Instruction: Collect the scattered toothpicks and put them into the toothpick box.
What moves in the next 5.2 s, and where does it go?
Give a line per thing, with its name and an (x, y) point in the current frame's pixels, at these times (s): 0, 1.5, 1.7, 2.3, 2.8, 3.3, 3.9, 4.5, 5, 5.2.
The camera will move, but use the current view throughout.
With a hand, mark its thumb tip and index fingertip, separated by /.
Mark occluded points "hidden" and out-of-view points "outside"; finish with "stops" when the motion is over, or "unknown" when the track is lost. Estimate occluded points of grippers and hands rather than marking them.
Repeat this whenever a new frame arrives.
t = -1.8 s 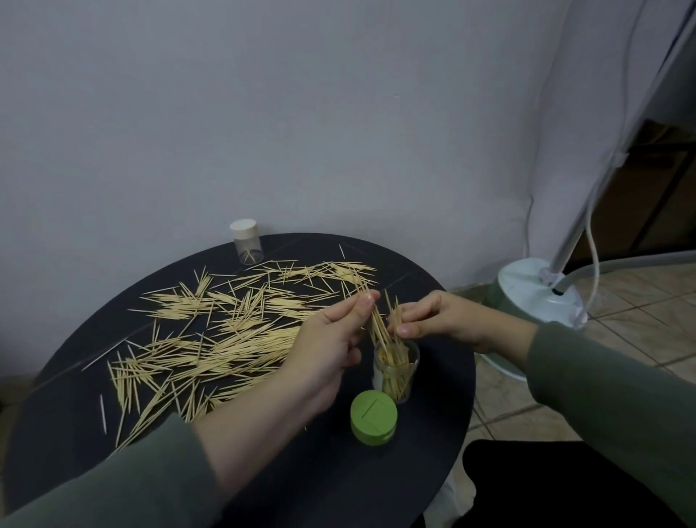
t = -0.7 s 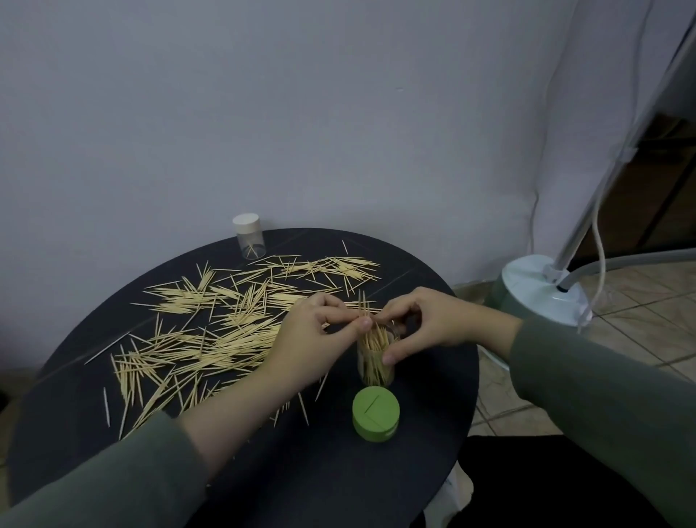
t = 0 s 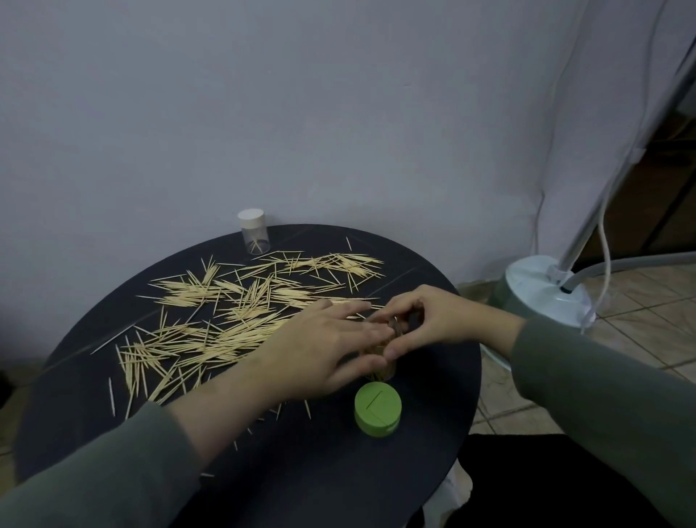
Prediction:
bunch of wooden toothpicks: hidden (327, 306) (319, 304) (318, 312) (321, 310) (327, 303) (355, 269) (370, 300) (375, 326) hidden
left hand: (381, 357)/(387, 333) (322, 321)/(314, 301) (316, 315)/(314, 307) (310, 315)/(309, 312) (316, 311)/(311, 307) (315, 305)/(313, 302) (317, 283)/(322, 285) (353, 283)/(359, 281) (369, 312)/(371, 310) (361, 310)/(375, 285)
right hand: (381, 352)/(358, 321) (334, 312)/(334, 276) (326, 305)/(323, 291) (329, 305)/(314, 292) (332, 301)/(324, 296) (336, 295)/(332, 288) (351, 278)/(346, 276) (373, 317)/(371, 315) (396, 351)/(363, 309) (390, 365)/(369, 333)

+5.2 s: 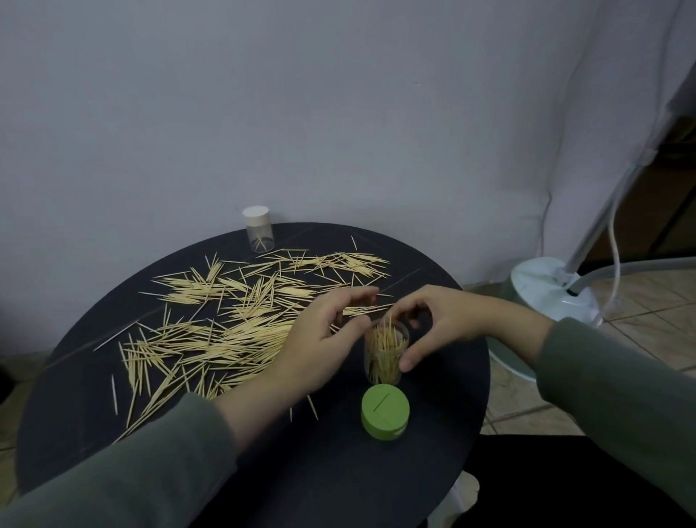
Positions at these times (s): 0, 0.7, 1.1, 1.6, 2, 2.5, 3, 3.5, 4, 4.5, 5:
bunch of wooden toothpicks: hidden hidden hidden (344, 307) (323, 310) (322, 311) (327, 311) (336, 303) (350, 276) (373, 293) (381, 319)
left hand: (369, 311)/(384, 285) (375, 335)/(383, 324) (349, 303)/(360, 287) (344, 322)/(347, 314) (316, 315)/(312, 293) (315, 311)/(312, 307) (317, 310)/(316, 306) (321, 304)/(318, 299) (339, 281)/(343, 285) (371, 294)/(378, 288) (380, 311)/(385, 306)
right hand: (398, 367)/(376, 334) (394, 366)/(377, 338) (403, 350)/(381, 334) (359, 304)/(356, 300) (335, 307)/(320, 288) (335, 303)/(326, 297) (340, 301)/(333, 295) (352, 290)/(349, 284) (364, 272)/(360, 266) (384, 297)/(368, 291) (380, 325)/(374, 323)

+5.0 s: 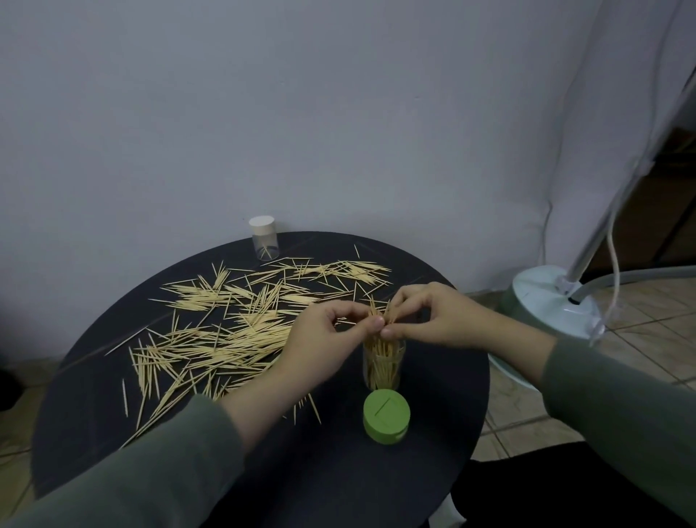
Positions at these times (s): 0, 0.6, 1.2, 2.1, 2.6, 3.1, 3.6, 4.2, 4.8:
bunch of wooden toothpicks: (382, 326) (393, 336) (399, 332) hidden hidden hidden hidden hidden hidden
bunch of wooden toothpicks: hidden hidden hidden hidden hidden (359, 270) (359, 270) (358, 274) (351, 283)
left hand: (382, 318)/(386, 312) (388, 342)/(394, 315) (418, 336)/(415, 306) (378, 355)/(381, 329) (390, 372)/(392, 342) (369, 316)/(375, 303) (340, 262)/(355, 237) (344, 256)/(353, 248) (342, 280)/(343, 272)
right hand: (381, 332)/(376, 330) (391, 382)/(378, 341) (388, 380)/(373, 351) (381, 381)/(370, 366) (383, 379)/(377, 363) (381, 334)/(373, 322) (370, 256)/(369, 247) (365, 261)/(361, 258) (357, 279)/(352, 278)

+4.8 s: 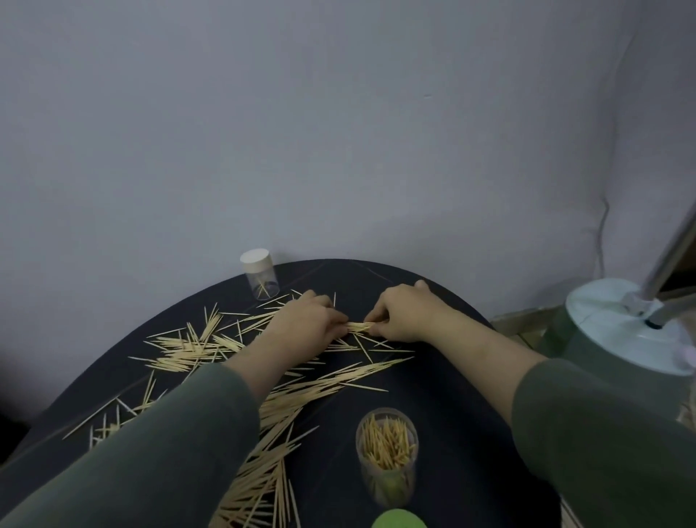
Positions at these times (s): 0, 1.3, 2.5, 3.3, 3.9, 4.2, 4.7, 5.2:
bunch of wooden toothpicks: (358, 328) (321, 337) (339, 344) (343, 346) (342, 342) (334, 341) (331, 332) (351, 373)
left hand: (347, 324)/(350, 310) (311, 313)/(321, 302) (327, 342)/(332, 329) (321, 344)/(333, 331) (318, 341)/(320, 331) (306, 351)/(306, 342) (321, 337)/(335, 332) (344, 373)/(363, 362)
right hand: (365, 322)/(361, 319) (326, 314)/(323, 314) (350, 338)/(350, 330) (358, 331)/(361, 330) (359, 340)/(361, 329) (358, 345)/(360, 336) (350, 340)/(344, 332) (367, 380)/(350, 369)

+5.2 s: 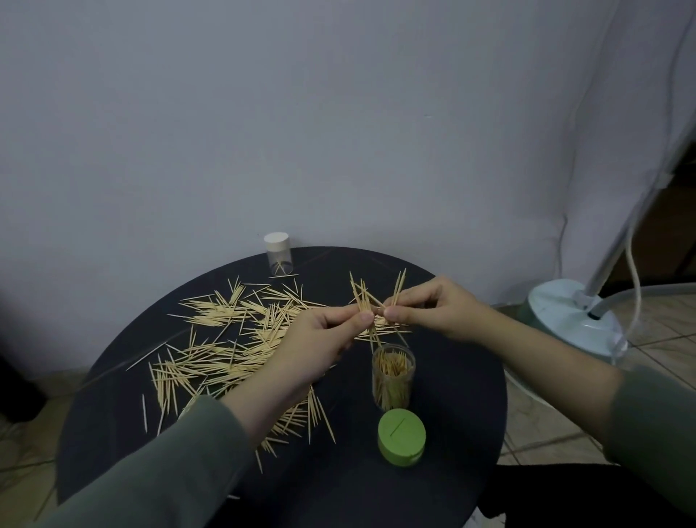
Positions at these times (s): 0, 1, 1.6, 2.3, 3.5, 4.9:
bunch of wooden toothpicks: (377, 308) (389, 347) (393, 358) hidden hidden hidden
left hand: (369, 312)/(381, 307) (387, 335)/(393, 329) (394, 338)/(394, 335) (413, 383)/(423, 341) (401, 349)/(404, 342) (391, 361)/(393, 353)
right hand: (387, 313)/(373, 309) (388, 355)/(387, 351) (403, 382)/(382, 345) (398, 383)/(391, 363) (402, 390)/(392, 364) (401, 390)/(383, 359)

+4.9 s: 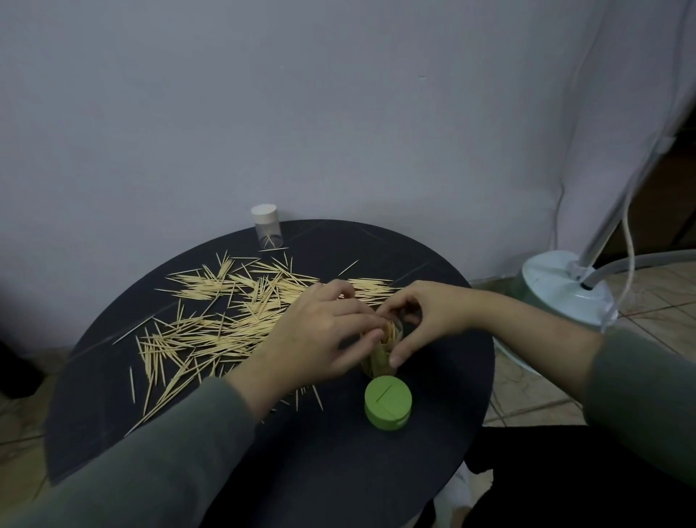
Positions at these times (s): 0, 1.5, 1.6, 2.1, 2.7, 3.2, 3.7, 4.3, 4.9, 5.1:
bunch of wooden toothpicks: (371, 290) (355, 290) (354, 293) (351, 297) (350, 299) (353, 266) (366, 271) (382, 306) stops
left hand: (377, 330)/(380, 322) (343, 289)/(345, 279) (343, 291)/(345, 285) (331, 292)/(330, 288) (326, 289)/(325, 283) (333, 274)/(332, 273) (357, 271)/(366, 265) (378, 313)/(387, 304) (377, 312)/(381, 304) (380, 319)/(383, 310)
right hand: (388, 358)/(370, 328) (366, 290)/(361, 269) (365, 289)/(360, 275) (368, 290)/(364, 285) (370, 287)/(370, 284) (377, 275)/(376, 274) (374, 288)/(363, 288) (386, 323)/(377, 317) (379, 317)/(376, 315) (380, 312)/(375, 315)

